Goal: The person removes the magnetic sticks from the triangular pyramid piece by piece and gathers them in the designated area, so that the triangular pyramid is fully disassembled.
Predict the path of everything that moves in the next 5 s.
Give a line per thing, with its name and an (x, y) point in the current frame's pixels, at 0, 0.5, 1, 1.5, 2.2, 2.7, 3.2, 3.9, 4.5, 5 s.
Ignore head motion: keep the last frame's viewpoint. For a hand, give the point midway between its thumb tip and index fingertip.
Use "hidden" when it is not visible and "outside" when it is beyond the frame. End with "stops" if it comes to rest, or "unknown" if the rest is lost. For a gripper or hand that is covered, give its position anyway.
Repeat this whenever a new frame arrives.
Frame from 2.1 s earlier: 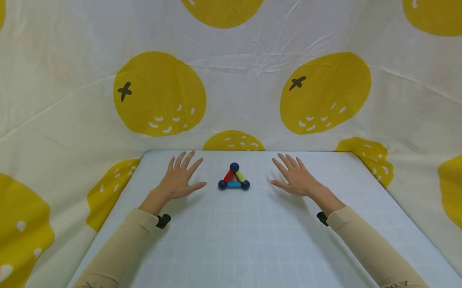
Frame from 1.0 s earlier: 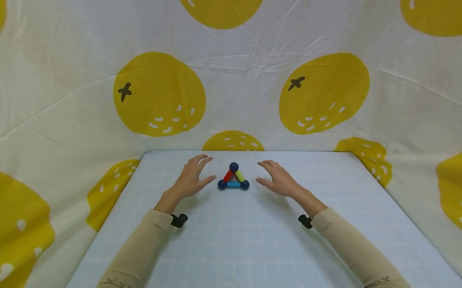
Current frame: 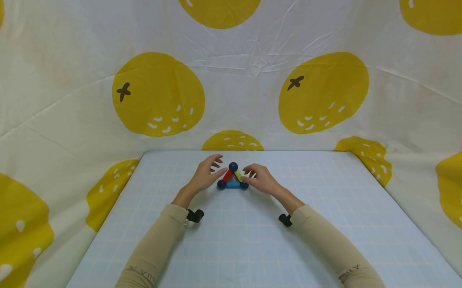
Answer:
dark blue magnetic ball: (233, 167) (233, 167) (233, 167) (232, 166) (222, 164) (212, 172) (209, 183) stops
dark blue magnetic ball: (221, 185) (221, 185) (221, 185) (221, 185) (221, 187) (224, 192) (227, 196) stops
red magnetic stick: hidden hidden hidden hidden (226, 168) (220, 173) (219, 180) stops
red magnetic stick: (227, 176) (227, 176) (227, 176) (228, 178) (222, 176) (218, 182) (218, 189) stops
yellow-green magnetic stick: (238, 176) (238, 175) (238, 175) (239, 174) (246, 175) (252, 177) (256, 180) (258, 185) stops
left hand: (224, 163) (232, 166) (234, 167) (232, 166) (221, 162) (211, 172) (206, 183) stops
right hand: (242, 176) (238, 177) (236, 178) (236, 177) (244, 178) (250, 180) (255, 183) (258, 188) (255, 186) (227, 179)

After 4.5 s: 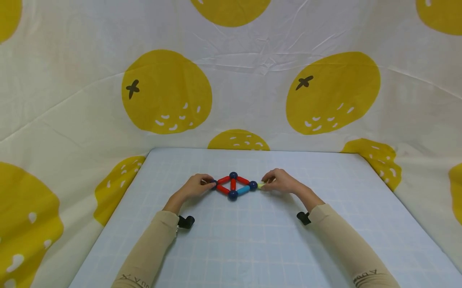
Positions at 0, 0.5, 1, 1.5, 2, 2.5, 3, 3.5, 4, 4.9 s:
right hand: (261, 186) (233, 178) (222, 181) (222, 183) (222, 182) (221, 182) (226, 178) (227, 187) (225, 194) (225, 197)

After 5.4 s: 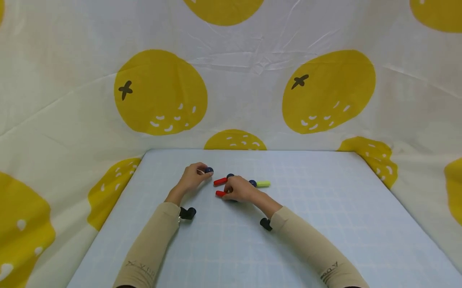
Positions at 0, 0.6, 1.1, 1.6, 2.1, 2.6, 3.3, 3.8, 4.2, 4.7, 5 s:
red magnetic stick: (220, 182) (220, 182) (220, 182) (220, 182) (220, 182) (221, 181) (221, 181) (220, 182) (207, 179) (186, 177) (183, 177)
left hand: (209, 172) (212, 165) (211, 165) (205, 168) (212, 179) (217, 183) (218, 185) (216, 185) (203, 184) (181, 182) (178, 181)
right hand: (222, 199) (222, 198) (222, 199) (229, 183) (231, 174) (229, 178) stops

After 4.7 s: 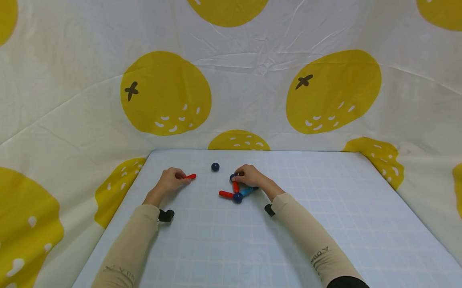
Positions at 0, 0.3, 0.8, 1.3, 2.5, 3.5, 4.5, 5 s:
red magnetic stick: (226, 194) (226, 194) (226, 194) (226, 194) (225, 195) (223, 195) (179, 188) (178, 188)
left hand: (186, 181) (182, 181) (181, 181) (186, 179) (223, 199) (219, 200) (174, 193) (173, 193)
right hand: (232, 178) (232, 178) (233, 178) (242, 180) (236, 197) stops

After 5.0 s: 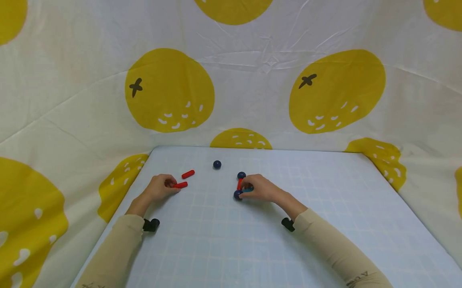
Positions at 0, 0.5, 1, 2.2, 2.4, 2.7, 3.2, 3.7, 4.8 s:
left hand: (175, 189) (176, 187) (213, 193) (238, 198) (238, 197) (235, 196) stops
right hand: (240, 195) (247, 194) (247, 196) (247, 196) (246, 196) (248, 195) (247, 197) (240, 182) (238, 186)

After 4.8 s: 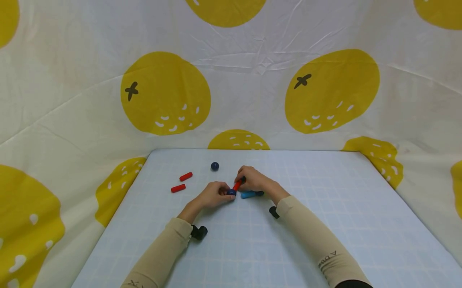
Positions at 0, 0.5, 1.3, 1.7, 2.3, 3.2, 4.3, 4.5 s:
dark blue magnetic ball: (232, 194) (231, 195) (203, 163) (204, 165) (203, 164) (207, 164) stops
left hand: (232, 197) (231, 199) (203, 164) (202, 165) (200, 166) (215, 179) (235, 190) (234, 191)
right hand: (236, 187) (235, 187) (235, 187) (235, 187) (236, 183) (243, 176) stops

